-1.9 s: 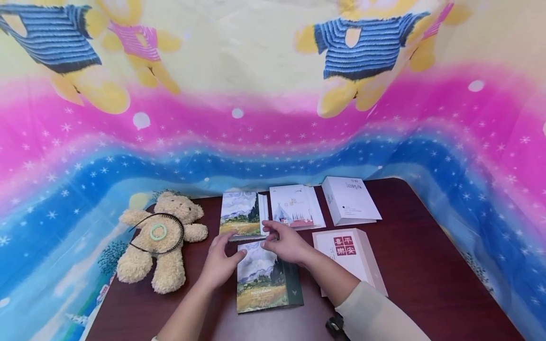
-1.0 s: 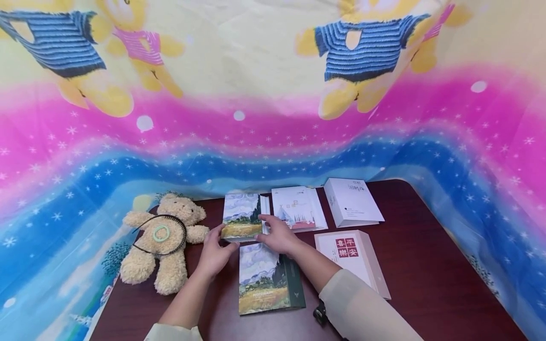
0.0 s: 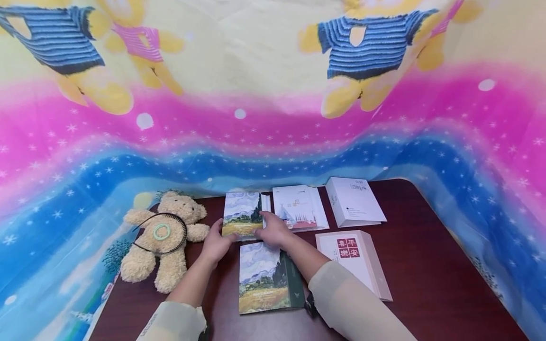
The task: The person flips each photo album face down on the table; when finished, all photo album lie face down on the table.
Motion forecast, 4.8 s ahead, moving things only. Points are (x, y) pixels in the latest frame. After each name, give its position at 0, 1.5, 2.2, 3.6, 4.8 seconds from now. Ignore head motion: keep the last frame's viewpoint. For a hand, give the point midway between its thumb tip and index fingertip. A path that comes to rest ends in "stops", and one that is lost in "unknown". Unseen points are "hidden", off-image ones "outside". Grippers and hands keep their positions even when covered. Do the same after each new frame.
landscape painting photo album with green spine: (245, 215) (243, 210) (240, 207) (240, 202) (241, 202)
left hand: (231, 227) (232, 219) (234, 214) (245, 209) (248, 211)
right hand: (258, 221) (258, 221) (254, 222) (251, 224) (248, 204)

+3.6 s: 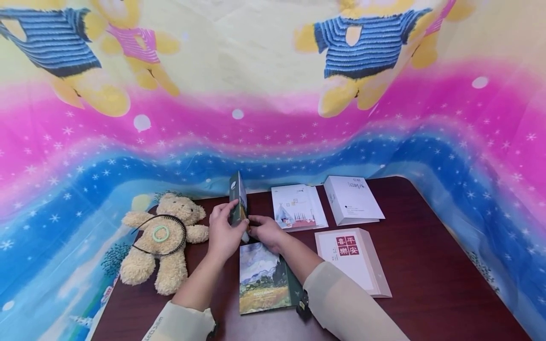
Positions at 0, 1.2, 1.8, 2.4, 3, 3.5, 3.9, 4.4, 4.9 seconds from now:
landscape painting photo album with green spine: (239, 202) (240, 202) (248, 200) (253, 203) (257, 205) (257, 206) (254, 208) (251, 210) (248, 212)
left hand: (245, 209) (247, 211) (250, 215) (254, 221) (255, 225) (254, 226) (250, 227) (244, 229) (241, 231)
right hand: (250, 224) (247, 204) (254, 203) (261, 203) (269, 205) (272, 207) (271, 210) (269, 214) (268, 218)

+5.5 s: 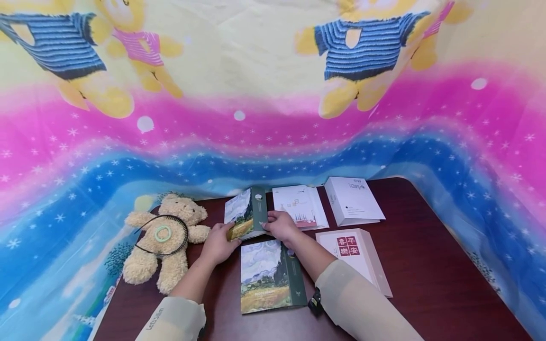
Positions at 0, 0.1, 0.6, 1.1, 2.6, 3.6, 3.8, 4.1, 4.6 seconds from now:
left hand: (239, 232) (239, 232) (239, 231) (240, 231) (253, 228) (271, 222) (273, 222) (276, 221) (278, 219)
right hand: (267, 220) (267, 220) (271, 220) (274, 220) (278, 216) (296, 210) (299, 210) (304, 211) (311, 211)

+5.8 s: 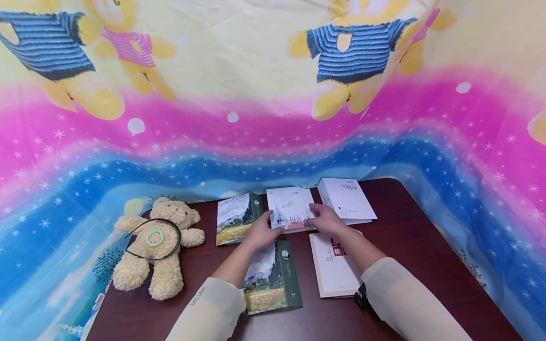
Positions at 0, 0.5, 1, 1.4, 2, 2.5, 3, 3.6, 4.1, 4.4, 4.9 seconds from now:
white illustrated photo album with blue spine: (291, 209) (292, 209) (292, 207) (291, 206) (289, 205) (286, 203) (281, 201) (278, 199) stops
left hand: (280, 219) (284, 219) (284, 217) (283, 215) (282, 212) (282, 209) (283, 206) (285, 203) stops
right hand: (311, 213) (311, 214) (310, 214) (308, 215) (304, 217) (301, 217) (294, 216) (291, 218) (289, 218) (288, 217) (289, 207)

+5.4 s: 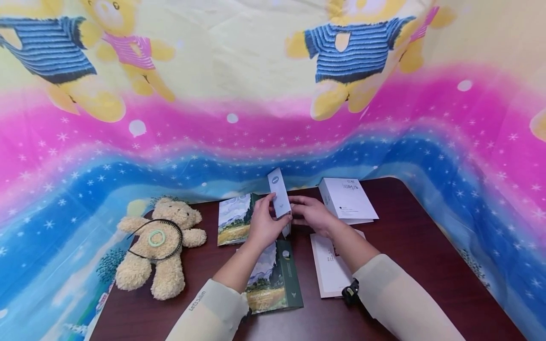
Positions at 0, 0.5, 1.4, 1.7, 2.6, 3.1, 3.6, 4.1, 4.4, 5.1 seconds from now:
white illustrated photo album with blue spine: (280, 197) (281, 197) (287, 199) (291, 200) (296, 202) (296, 203) (294, 206) stops
left hand: (285, 204) (286, 206) (290, 215) (291, 220) (293, 223) (293, 224) (291, 226) stops
right hand: (290, 203) (291, 198) (300, 196) (305, 196) (316, 201) (319, 205) (319, 207) stops

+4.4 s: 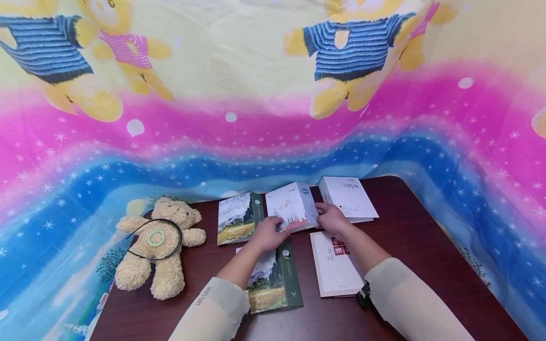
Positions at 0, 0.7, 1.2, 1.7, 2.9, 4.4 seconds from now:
left hand: (288, 226) (287, 227) (288, 227) (290, 222) (313, 221) (335, 215)
right hand: (319, 211) (317, 211) (319, 210) (318, 211) (339, 214) (376, 207)

